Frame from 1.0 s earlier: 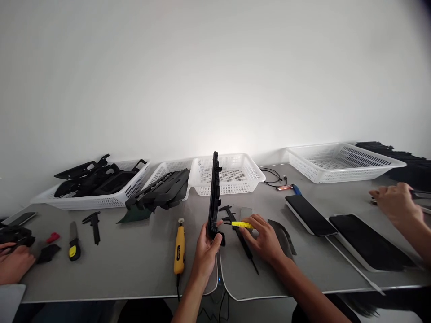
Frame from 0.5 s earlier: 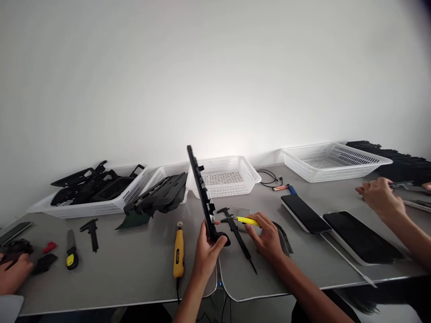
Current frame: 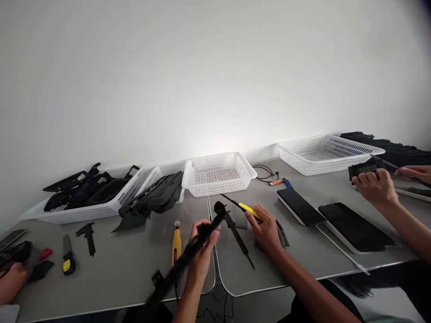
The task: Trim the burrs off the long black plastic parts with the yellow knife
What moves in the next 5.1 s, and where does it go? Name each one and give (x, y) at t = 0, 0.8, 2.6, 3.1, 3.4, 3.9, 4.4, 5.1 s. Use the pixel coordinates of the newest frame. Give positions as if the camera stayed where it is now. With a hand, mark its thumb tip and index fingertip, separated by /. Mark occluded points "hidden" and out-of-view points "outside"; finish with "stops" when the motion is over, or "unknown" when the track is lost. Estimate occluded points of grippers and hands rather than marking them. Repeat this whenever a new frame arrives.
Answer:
long black plastic part: (186, 257) (194, 281) (198, 282) stops
yellow utility knife: (248, 210) (241, 221) (240, 223) (241, 222) (242, 223) (238, 227) (238, 224) (238, 222)
left hand: (216, 232)/(209, 225) (205, 249)/(203, 244) (212, 246)/(205, 243) (211, 247)/(206, 243) unknown
right hand: (246, 212)/(243, 210) (239, 223)/(247, 230) (238, 222)/(244, 229) (238, 222)/(244, 228) (238, 223)/(245, 229) (237, 225)/(242, 230) stops

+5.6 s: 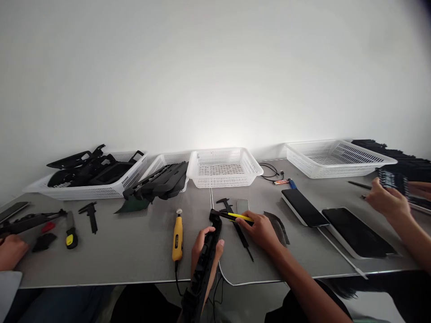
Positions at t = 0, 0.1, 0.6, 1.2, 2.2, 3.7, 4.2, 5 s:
long black plastic part: (203, 269) (205, 269) (206, 269) (206, 270) (230, 266) (218, 260) stops
left hand: (220, 239)/(214, 231) (222, 240)/(215, 231) (223, 241)/(216, 232) (223, 242)/(216, 232) (215, 225)/(219, 214) (214, 207)/(214, 197) (215, 207)/(216, 198) (217, 209)/(219, 199)
right hand: (238, 215)/(241, 220) (239, 214)/(242, 219) (239, 214)/(241, 220) (240, 215)/(242, 218) (240, 214)/(243, 217) (244, 220)/(239, 215) stops

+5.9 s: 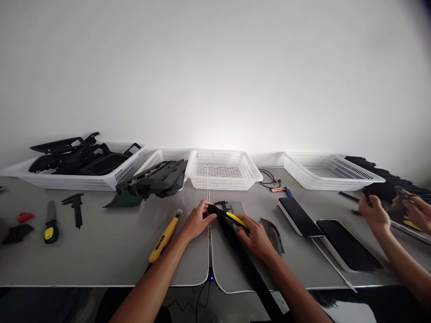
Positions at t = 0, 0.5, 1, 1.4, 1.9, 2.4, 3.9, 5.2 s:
long black plastic part: (248, 267) (249, 268) (248, 267) (211, 268) stops

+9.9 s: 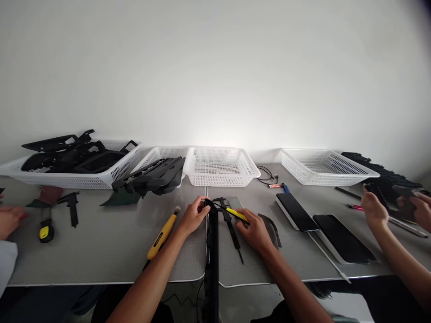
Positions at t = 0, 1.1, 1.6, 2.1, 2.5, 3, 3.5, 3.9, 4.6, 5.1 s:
left hand: (210, 207)/(211, 201) (209, 206)/(210, 200) (209, 205)/(210, 199) (209, 205)/(210, 200) (208, 205)/(210, 199) (209, 205)/(210, 199) (208, 203)/(209, 198) (207, 202)/(208, 197) (207, 202)/(207, 197) (206, 199)/(204, 192)

